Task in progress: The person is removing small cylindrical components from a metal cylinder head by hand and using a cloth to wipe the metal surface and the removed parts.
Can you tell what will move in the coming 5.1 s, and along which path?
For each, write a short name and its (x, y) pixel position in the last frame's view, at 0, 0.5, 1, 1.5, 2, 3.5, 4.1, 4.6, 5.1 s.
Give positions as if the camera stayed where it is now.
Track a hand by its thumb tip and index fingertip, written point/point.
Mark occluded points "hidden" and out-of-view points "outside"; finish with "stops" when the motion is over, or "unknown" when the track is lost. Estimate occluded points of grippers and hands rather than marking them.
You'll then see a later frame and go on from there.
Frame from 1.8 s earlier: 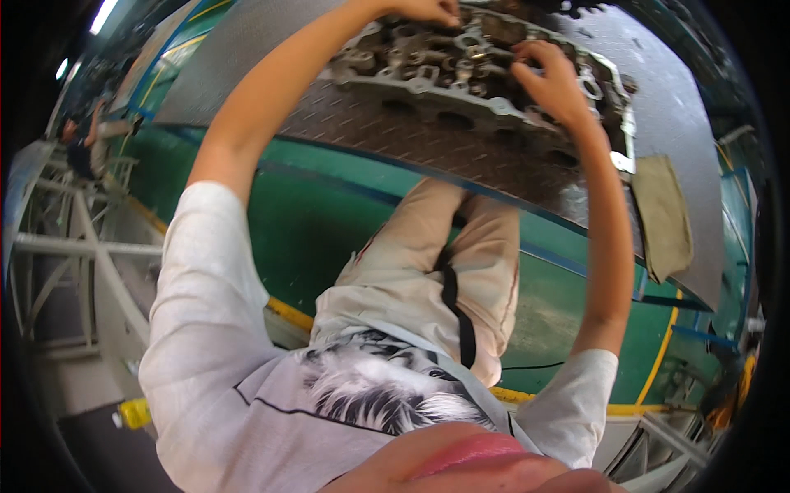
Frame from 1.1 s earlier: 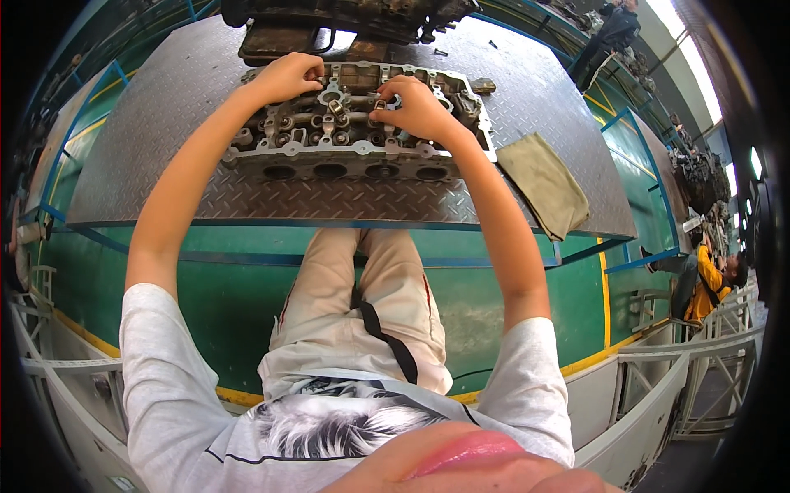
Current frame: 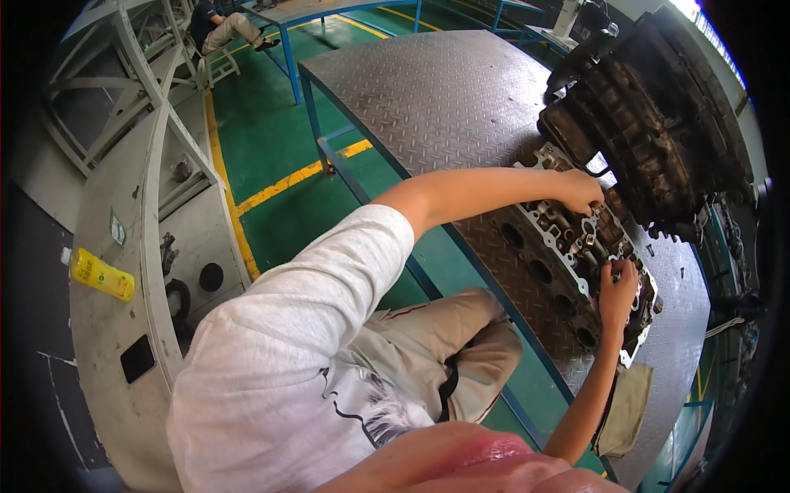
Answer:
left hand: (588, 218)/(590, 209) (591, 217)/(593, 207) (589, 217)/(589, 209) (583, 206)/(588, 199) (583, 207)/(589, 200) (586, 207)/(590, 202) (588, 206)/(588, 199) (594, 197)/(594, 193) (592, 237)/(589, 229)

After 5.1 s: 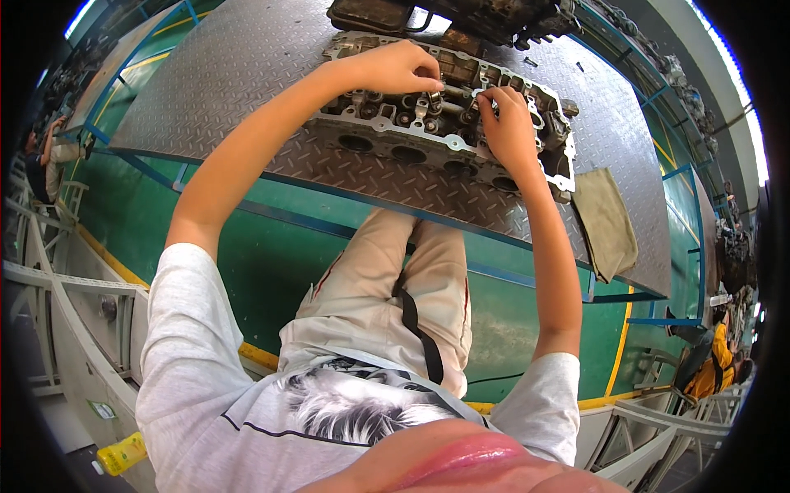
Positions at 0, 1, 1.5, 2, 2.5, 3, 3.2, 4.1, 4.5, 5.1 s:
small metal roller rocker arm: (486, 105) (472, 102) (476, 103) (479, 104) (478, 105) (478, 106) (478, 107) (501, 118) (500, 120) (500, 113)
right hand: (483, 100)/(487, 98) (455, 109)/(471, 103) (463, 104)/(474, 105) (462, 107)/(477, 101) (466, 108)/(473, 103) (464, 109)/(473, 105) (466, 107)/(475, 105) (511, 108)/(512, 100) (505, 129)/(509, 111) (508, 119)/(503, 103)

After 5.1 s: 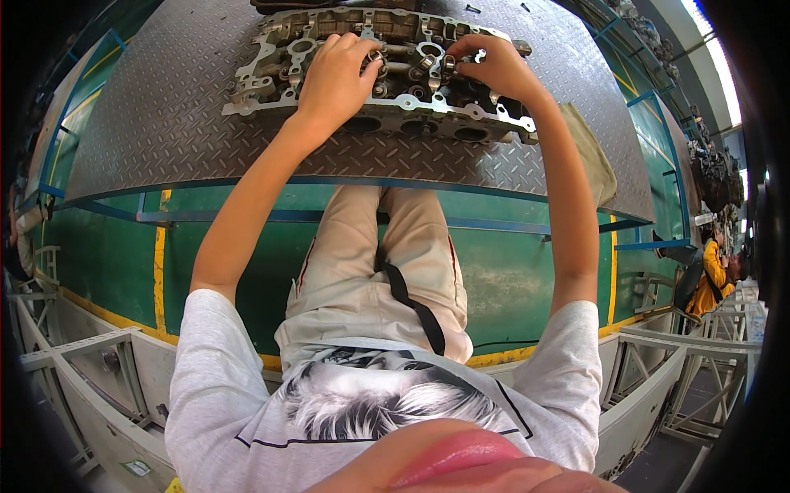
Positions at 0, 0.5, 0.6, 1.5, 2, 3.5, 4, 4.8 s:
small metal roller rocker arm: (374, 57) (373, 55) (373, 56) (374, 58) (375, 57) (382, 72) (384, 73) (406, 70)
left hand: (378, 61)/(375, 45) (377, 63)/(375, 46) (377, 63)/(375, 47) (374, 63)/(377, 45) (377, 62)/(373, 45) (386, 75)/(387, 63) (374, 72)/(384, 65) (388, 74)/(383, 72)
right hand: (460, 68)/(452, 53) (461, 75)/(459, 61) (470, 83)/(470, 64) (478, 64)/(489, 59) (493, 67)/(500, 66) (487, 72)/(488, 65) (472, 82)/(463, 72) (463, 85)/(468, 78)

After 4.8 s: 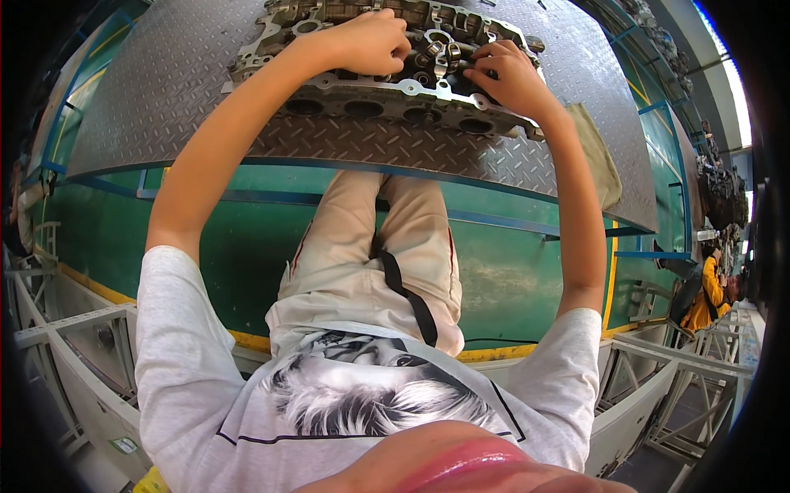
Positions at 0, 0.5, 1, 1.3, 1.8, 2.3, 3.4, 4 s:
small metal roller rocker arm: (412, 57) (433, 48) (430, 47) (419, 51) (425, 71) stops
small metal roller rocker arm: (454, 54) (453, 51) (458, 50) (464, 60) (455, 79) hidden (492, 86) (500, 84)
left hand: (394, 60)/(389, 57) (437, 54)/(446, 36) (435, 39)/(432, 33) (420, 46)/(419, 37) (413, 68)/(419, 53) (323, 17)/(325, 5) (395, 67)/(403, 57) (391, 59)/(391, 46)
right hand: (471, 75)/(477, 69) (460, 60)/(451, 39) (458, 51)/(461, 44) (467, 61)/(468, 52) (463, 82)/(463, 77) (539, 76)/(540, 71) (491, 93)/(482, 80) (495, 96)/(486, 82)

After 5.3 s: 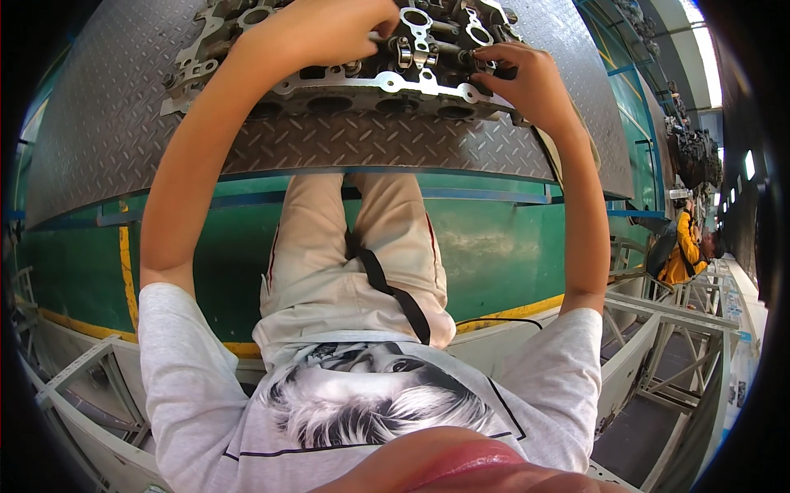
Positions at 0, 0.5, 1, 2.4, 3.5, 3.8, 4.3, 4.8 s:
olive green folded cloth: (568, 145) (568, 145) (568, 145) (568, 145) (568, 145) (568, 145) (568, 145) (590, 145)
small metal roller rocker arm: (483, 67) (482, 65) (478, 67) (430, 58) (432, 40) hidden hidden hidden
left hand: (379, 40)/(379, 30) (398, 59)/(400, 30) (405, 61)/(396, 33) (413, 64)/(399, 41) (326, 28)/(327, 8) (327, 39)/(328, 19) (275, 32)/(274, 17) (224, 31)/(223, 23)
right hand: (481, 75)/(481, 59) (474, 78)/(480, 57) (476, 82)/(483, 62) (430, 69)/(438, 49) (446, 46)/(445, 29) (459, 39)/(460, 24) (531, 125)/(546, 116) (542, 117)/(548, 121)

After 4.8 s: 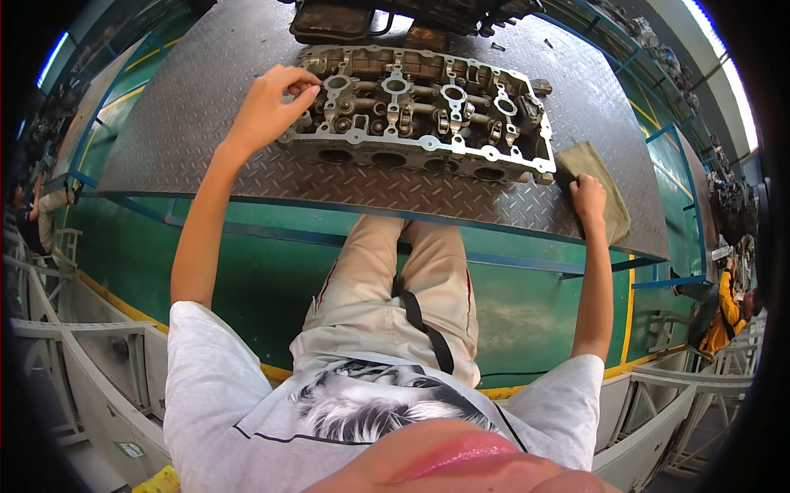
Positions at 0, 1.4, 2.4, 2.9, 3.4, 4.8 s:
olive green folded cloth: (595, 191) hidden (525, 106) stops
left hand: (316, 90)/(314, 83) (464, 88)/(458, 75) (450, 80)/(456, 78) (456, 86)/(448, 75) (467, 89)/(479, 80) (402, 80)/(405, 68)

